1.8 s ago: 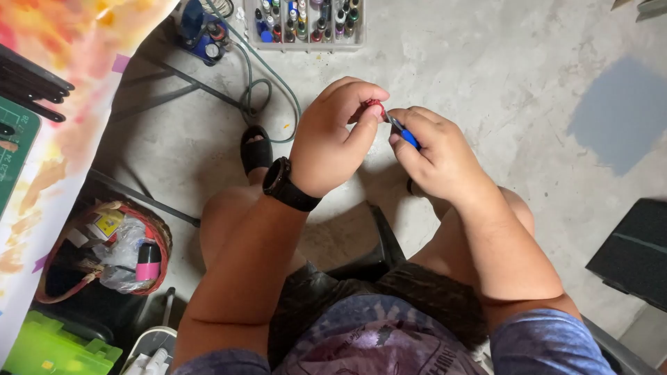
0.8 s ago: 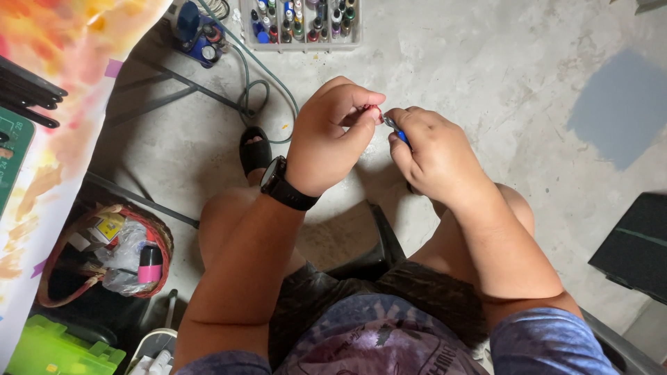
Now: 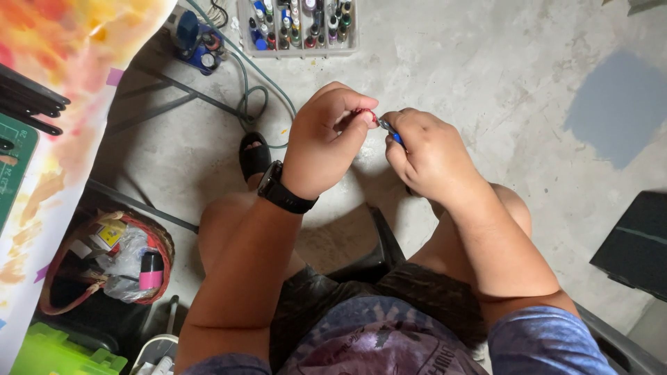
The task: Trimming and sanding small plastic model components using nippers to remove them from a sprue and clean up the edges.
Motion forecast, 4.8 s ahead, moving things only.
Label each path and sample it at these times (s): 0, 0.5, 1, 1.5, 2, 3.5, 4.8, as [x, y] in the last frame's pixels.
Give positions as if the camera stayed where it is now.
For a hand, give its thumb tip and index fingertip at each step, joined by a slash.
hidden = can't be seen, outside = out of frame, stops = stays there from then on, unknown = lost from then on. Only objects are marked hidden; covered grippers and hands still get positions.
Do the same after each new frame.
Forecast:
blue-handled nippers: [391, 131] [391, 134] [388, 138] [385, 143] [398, 134] outside outside
small red model part: [369, 115] [370, 119] [368, 122] [366, 123] [364, 121] hidden [333, 125]
left hand: [363, 113]/[371, 105] [366, 117]/[375, 108] [363, 120]/[371, 111] [361, 121]/[370, 114] [358, 118]/[370, 113] [245, 105]/[252, 128] [329, 115]/[341, 107]
right hand: [390, 138]/[388, 125] [392, 142]/[391, 123] [389, 146]/[393, 137] [384, 147]/[389, 152] [395, 140]/[381, 151] outside [331, 133]/[336, 115]

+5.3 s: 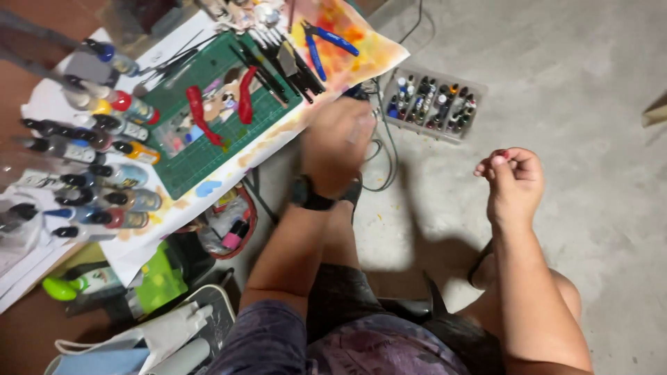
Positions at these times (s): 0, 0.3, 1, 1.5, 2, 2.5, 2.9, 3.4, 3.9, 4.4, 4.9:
small red model part: [503, 154] [506, 149] [509, 154] [508, 169] [510, 174] [506, 176] [502, 177] [501, 177] [504, 176] [503, 179] [499, 179]
long red model limb: [246, 98] [246, 83] [467, 123] [488, 160] [488, 162] [486, 165] [489, 169] [488, 169] stops
left hand: [371, 117]/[369, 102] [252, 98]/[238, 93] [459, 125]/[470, 120] [489, 162]/[484, 164] [486, 165]/[486, 165] [485, 169]/[489, 166] [481, 174]/[482, 172] [480, 172]/[480, 172] [481, 173]/[483, 169] [479, 177]/[481, 170] [475, 174]/[475, 169]
right hand: [497, 157]/[505, 157] [499, 150]/[508, 148] [509, 160]/[517, 147] [510, 171]/[516, 161] [508, 174]/[515, 166] [501, 180]/[507, 171] [498, 179]/[504, 171] [496, 180]/[501, 172] [497, 181]/[504, 171] [493, 187]/[503, 173] [489, 183]/[496, 174]

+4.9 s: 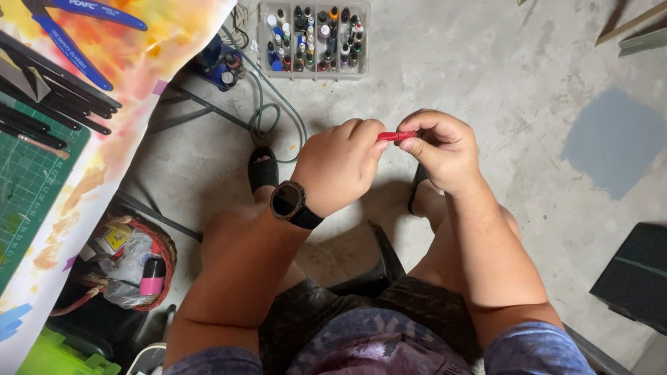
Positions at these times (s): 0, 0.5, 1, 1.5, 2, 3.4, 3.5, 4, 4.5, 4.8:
blue-handled nippers: [65, 19] [65, 19] [65, 19] [65, 19] [65, 19] [53, 30] [76, 15] outside [411, 89] [399, 115]
small red model part: [406, 135] [405, 135] [399, 130] [427, 123] [390, 136] hidden hidden hidden [323, 82] [365, 98]
long red model limb: [387, 136] [385, 135] [379, 131] [346, 121] [368, 138] hidden hidden hidden [299, 89] [339, 102]
left hand: [379, 144]/[379, 134] [379, 142]/[377, 136] [372, 135]/[371, 129] [371, 122]/[361, 119] [389, 138]/[396, 128] [319, 76]/[319, 74] [310, 73]/[311, 74] [292, 82]/[294, 91] [319, 91]/[324, 79] [359, 106]/[364, 103]
right hand: [398, 144]/[402, 130] [397, 143]/[400, 130] [389, 136]/[393, 123] [435, 125]/[424, 116] [398, 137]/[386, 134] [102, 56]/[87, 3] [101, 43]/outside [118, 22]/outside [414, 93]/[393, 77] [397, 128]/[387, 110]

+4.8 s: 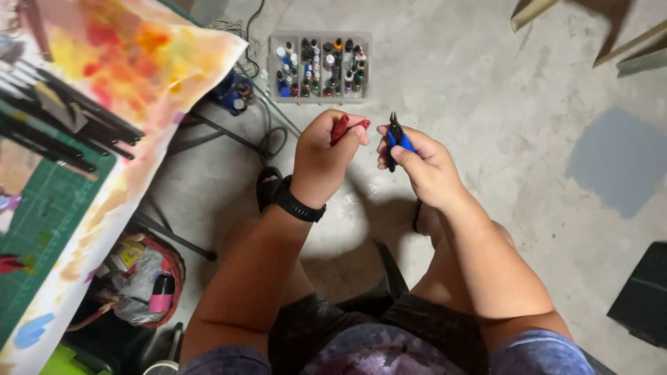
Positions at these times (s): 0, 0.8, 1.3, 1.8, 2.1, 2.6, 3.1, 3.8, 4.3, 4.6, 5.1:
blue-handled nippers: [396, 139] [417, 142] [411, 147] [397, 153] [392, 153] [389, 159] [409, 163] [414, 167] stops
small red model part: [364, 124] [375, 130] [374, 133] [371, 151] [367, 151] [365, 158] [377, 151] [383, 154] [388, 155] stops
long red model limb: [340, 128] [351, 130] [354, 131] [358, 142] [356, 142] [356, 146] [358, 143] [356, 157] [360, 163] [363, 168] [364, 170]
left hand: [358, 132]/[363, 128] [372, 129]/[378, 119] [365, 138]/[368, 139] [364, 153]/[363, 156] [359, 154]/[359, 158] [357, 160]/[353, 165] [371, 151]/[383, 144] [381, 152]/[386, 148] [383, 157]/[386, 149] stops
right hand: [395, 150]/[385, 134] [405, 143]/[405, 118] [405, 145]/[405, 121] [402, 147]/[398, 134] [403, 148]/[396, 139] [393, 151]/[395, 150] [398, 163]/[405, 142] [403, 165]/[411, 146] stops

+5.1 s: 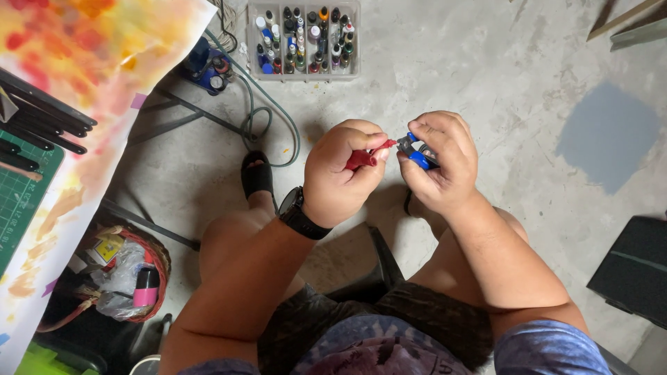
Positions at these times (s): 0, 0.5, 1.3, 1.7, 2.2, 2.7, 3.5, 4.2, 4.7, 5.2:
blue-handled nippers: [414, 151] [413, 153] [415, 152] [415, 151] [413, 150] [410, 152] [410, 150] [410, 152] [414, 150] [437, 153]
right hand: [400, 150]/[412, 126] [408, 150]/[412, 133] [413, 145]/[417, 127] [415, 148]/[417, 129] [414, 146]/[416, 127] [415, 149]/[413, 133] [410, 148]/[407, 132] [418, 149]/[414, 132] [408, 152]/[405, 143] [413, 155]/[419, 144]

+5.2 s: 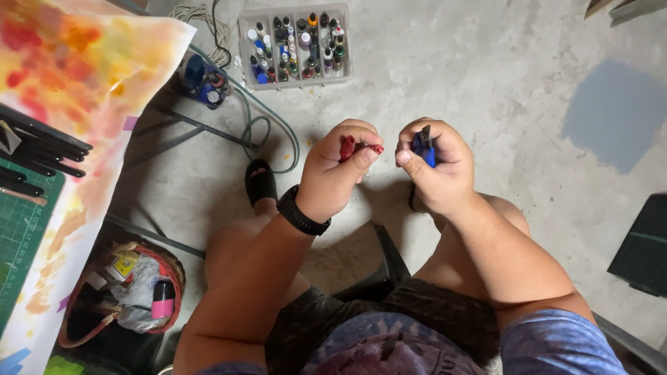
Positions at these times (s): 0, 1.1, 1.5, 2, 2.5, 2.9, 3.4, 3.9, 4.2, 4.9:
blue-handled nippers: [424, 147] [404, 161] [404, 166] [405, 172] [432, 144] [426, 159] [428, 138] [422, 139] [416, 146] [413, 145]
small red model part: [375, 149] [381, 161] [381, 166] [383, 172] [388, 159] [391, 162] [381, 152] [379, 147] stops
long red model limb: [347, 148] [352, 169] [353, 177] [357, 187] [379, 191] [362, 156] [355, 155] [348, 150] [345, 150] [349, 155]
left hand: [373, 147]/[376, 142] [373, 155]/[383, 154] [373, 157]/[383, 159] [377, 163]/[385, 166] [387, 157]/[398, 161] [387, 158]/[391, 150] [376, 153]/[379, 150] [372, 155]/[380, 143] [371, 152]/[380, 135] [374, 154]/[379, 135]
right hand: [400, 150]/[405, 139] [400, 155]/[395, 135] [402, 157]/[392, 140] [402, 162]/[390, 151] [397, 162]/[406, 148] [394, 165]/[403, 155] [421, 157]/[412, 125] [410, 145]/[413, 115] [404, 152]/[409, 118] [406, 148]/[407, 118]

